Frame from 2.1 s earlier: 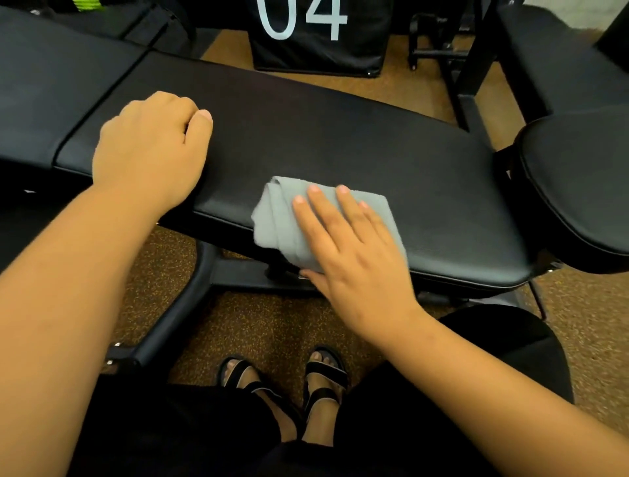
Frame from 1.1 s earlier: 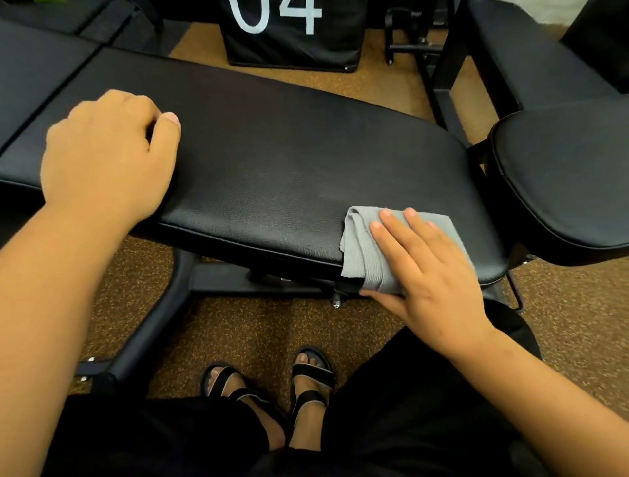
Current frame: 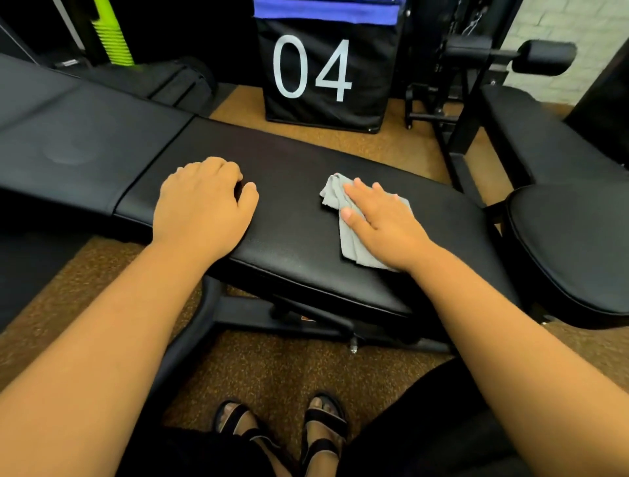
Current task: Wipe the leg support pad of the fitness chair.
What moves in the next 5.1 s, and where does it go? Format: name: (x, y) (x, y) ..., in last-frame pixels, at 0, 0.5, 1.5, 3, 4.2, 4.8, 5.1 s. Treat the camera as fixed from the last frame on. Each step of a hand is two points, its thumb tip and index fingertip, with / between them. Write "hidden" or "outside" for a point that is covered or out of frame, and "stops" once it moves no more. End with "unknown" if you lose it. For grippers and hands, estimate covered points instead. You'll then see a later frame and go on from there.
folded gray cleaning cloth: (371, 222) (348, 205) (347, 241) (423, 206) (459, 240) (460, 233) (459, 252)
left hand: (248, 179)/(233, 179) (249, 187)/(235, 185) (281, 182)/(281, 170) (357, 208)/(348, 202) (369, 207)/(360, 176) stops
right hand: (346, 210)/(347, 185) (325, 190)/(324, 166) (318, 232)/(315, 194) (403, 193)/(405, 175) (440, 223)/(443, 200) (438, 218)/(442, 196) (435, 236)/(439, 210)

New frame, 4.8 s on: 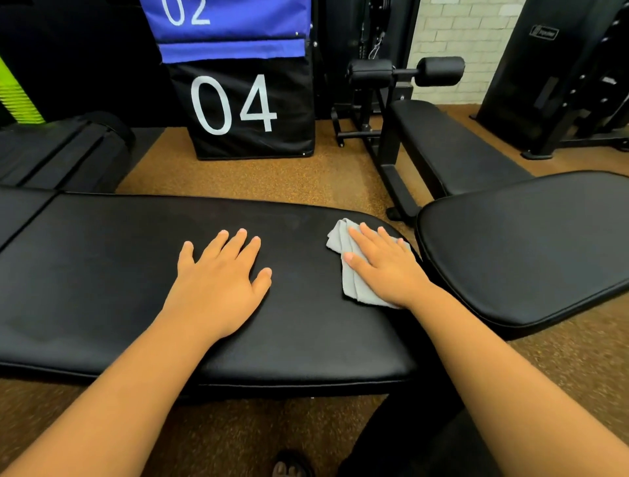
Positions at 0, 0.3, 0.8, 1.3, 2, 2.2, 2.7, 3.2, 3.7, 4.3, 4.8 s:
folded gray cleaning cloth: (374, 264) (373, 287) (373, 254) (333, 270) (290, 242) (295, 224) (243, 244) (203, 285) (214, 255) (214, 218) (196, 230)
left hand: (267, 264)/(257, 231) (266, 263)/(256, 231) (267, 265)/(255, 231) (266, 263)/(256, 231) (118, 250)/(120, 243) (109, 250)/(118, 255) (115, 251)/(120, 258) (109, 250)/(116, 252) (106, 250)/(109, 248) (103, 249)/(109, 256) (91, 249)/(92, 234)
right hand: (349, 253)/(352, 227) (345, 276)/(348, 245) (351, 244)/(351, 221) (307, 260)/(306, 231) (262, 234)/(263, 209) (265, 212)/(272, 192) (211, 237)/(213, 208) (165, 282)/(164, 241) (174, 252)/(181, 219) (176, 207)/(185, 185) (161, 222)/(165, 196)

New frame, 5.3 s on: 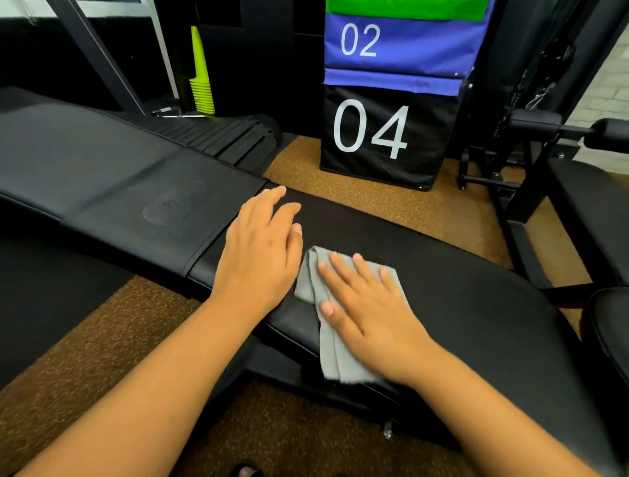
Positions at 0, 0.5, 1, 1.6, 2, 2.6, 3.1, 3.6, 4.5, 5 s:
folded gray cleaning cloth: (354, 313) (366, 250) (255, 268) (262, 262) (320, 232) (361, 237) (416, 304) (415, 294) (543, 395) (553, 382)
left hand: (292, 226)/(291, 209) (179, 238)/(184, 230) (180, 252)/(175, 231) (181, 248)/(180, 228) (179, 246)/(182, 226) (179, 248)/(184, 231) (273, 264)/(283, 254) (362, 293)/(369, 284) (516, 329)/(503, 318) (509, 328)/(502, 327)
right hand: (327, 301)/(321, 257) (339, 236)/(343, 214) (213, 259)/(219, 220) (225, 252)/(229, 218) (297, 218)/(298, 197) (340, 223)/(343, 203) (394, 288)/(389, 259) (389, 276)/(394, 249) (517, 368)/(508, 328) (536, 358)/(534, 324)

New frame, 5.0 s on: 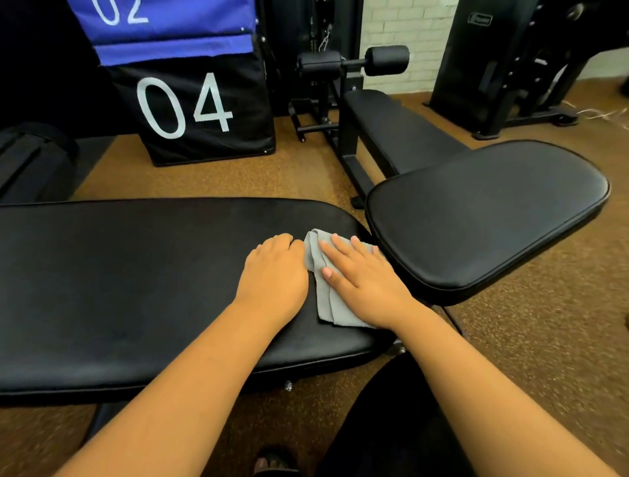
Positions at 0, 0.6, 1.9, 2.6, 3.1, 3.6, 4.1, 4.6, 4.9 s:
folded gray cleaning cloth: (346, 278) (319, 239) (271, 309) (267, 226) (289, 258) (336, 271) (334, 296) (312, 193) (309, 251)
left hand: (296, 252)/(297, 253) (298, 242)/(297, 235) (243, 216)/(245, 206) (209, 205)/(201, 193) (249, 204)/(246, 188) (307, 219)/(305, 208) (316, 250)/(298, 228) (297, 162)/(291, 161) (298, 232)/(293, 231)
right hand: (326, 266)/(323, 238) (302, 226)/(299, 207) (239, 296)/(235, 255) (243, 216)/(242, 196) (256, 250)/(265, 223) (303, 256)/(305, 226) (333, 261)/(330, 232) (330, 181)/(331, 179) (328, 253)/(329, 250)

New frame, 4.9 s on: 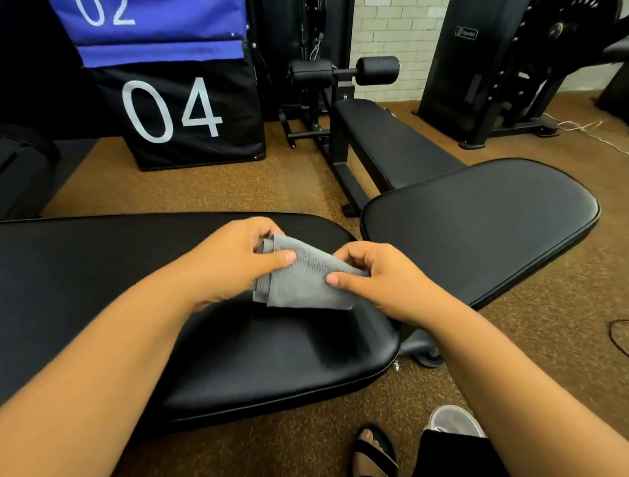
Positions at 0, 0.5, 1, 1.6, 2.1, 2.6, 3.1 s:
folded gray cleaning cloth: (307, 275) (306, 283) (331, 269) (571, 310) (521, 408) (463, 431) (458, 434)
left hand: (296, 255)/(290, 255) (299, 273)/(275, 249) (326, 255)/(317, 254) (573, 298)/(556, 290) (503, 395)/(504, 391) (446, 419)/(438, 401) (440, 419)/(429, 400)
right hand: (326, 276)/(328, 274) (311, 275)/(322, 257) (339, 261)/(351, 261) (581, 299)/(574, 294) (536, 406)/(535, 405) (485, 441)/(495, 437) (480, 444)/(490, 438)

